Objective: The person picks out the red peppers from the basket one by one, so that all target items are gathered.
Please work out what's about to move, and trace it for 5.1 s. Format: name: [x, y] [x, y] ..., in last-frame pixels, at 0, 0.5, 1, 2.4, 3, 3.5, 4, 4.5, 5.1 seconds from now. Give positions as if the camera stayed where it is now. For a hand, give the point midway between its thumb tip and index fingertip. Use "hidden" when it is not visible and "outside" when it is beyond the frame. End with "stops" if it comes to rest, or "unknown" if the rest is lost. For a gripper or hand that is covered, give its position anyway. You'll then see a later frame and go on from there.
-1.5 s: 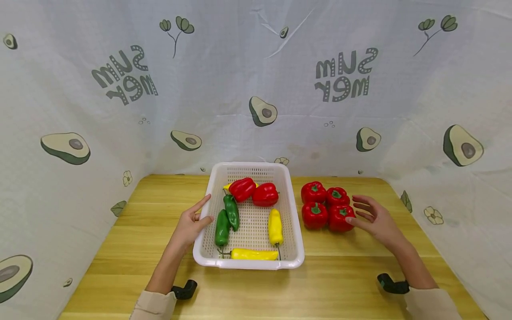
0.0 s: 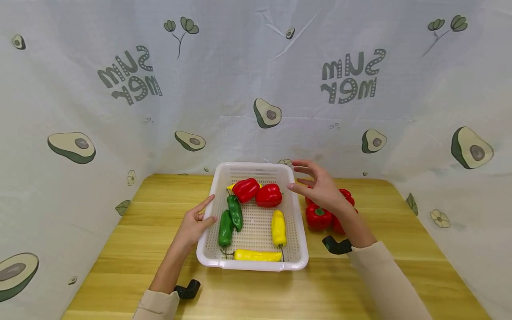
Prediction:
red bell pepper: [246, 189] [246, 189] [246, 189] [243, 195] [243, 198] [242, 194] [241, 194] [250, 192] [275, 196]
right hand: [301, 175] [272, 171] [257, 178] [250, 197] [251, 195] [249, 193] [250, 194] [261, 192] [288, 196]

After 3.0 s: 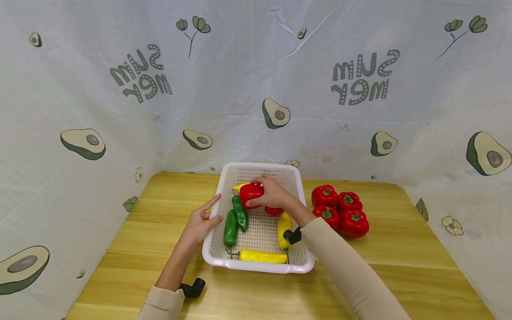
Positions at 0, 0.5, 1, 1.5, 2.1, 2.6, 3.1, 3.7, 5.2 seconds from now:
red bell pepper: [251, 196] [251, 192] [250, 192] [261, 191] [287, 196] [315, 207] [333, 219] [336, 232] [336, 244]
right hand: [259, 193] [257, 191] [259, 192] [270, 190] [298, 194] [327, 205] [344, 217] [348, 231] [348, 242]

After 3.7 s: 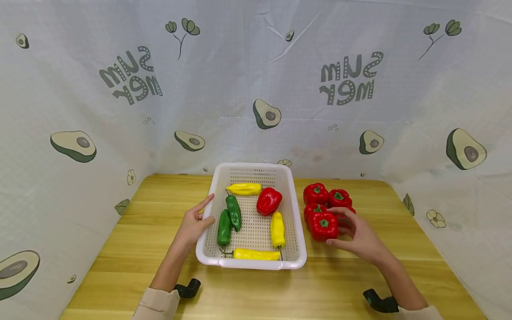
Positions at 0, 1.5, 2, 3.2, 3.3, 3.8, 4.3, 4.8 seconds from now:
right hand: [338, 227] [338, 238] [339, 231] [296, 192] [293, 191] [281, 186] [272, 178] [271, 183]

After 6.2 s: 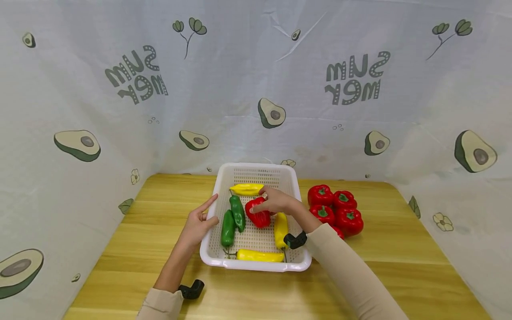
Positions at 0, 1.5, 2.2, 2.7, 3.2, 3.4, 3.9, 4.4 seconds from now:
red bell pepper: [258, 212] [266, 187] [297, 189] [319, 197] [346, 207] [355, 213] [361, 227] [365, 238]
right hand: [265, 204] [274, 186] [305, 187] [327, 196] [355, 207] [363, 212] [371, 225] [375, 235]

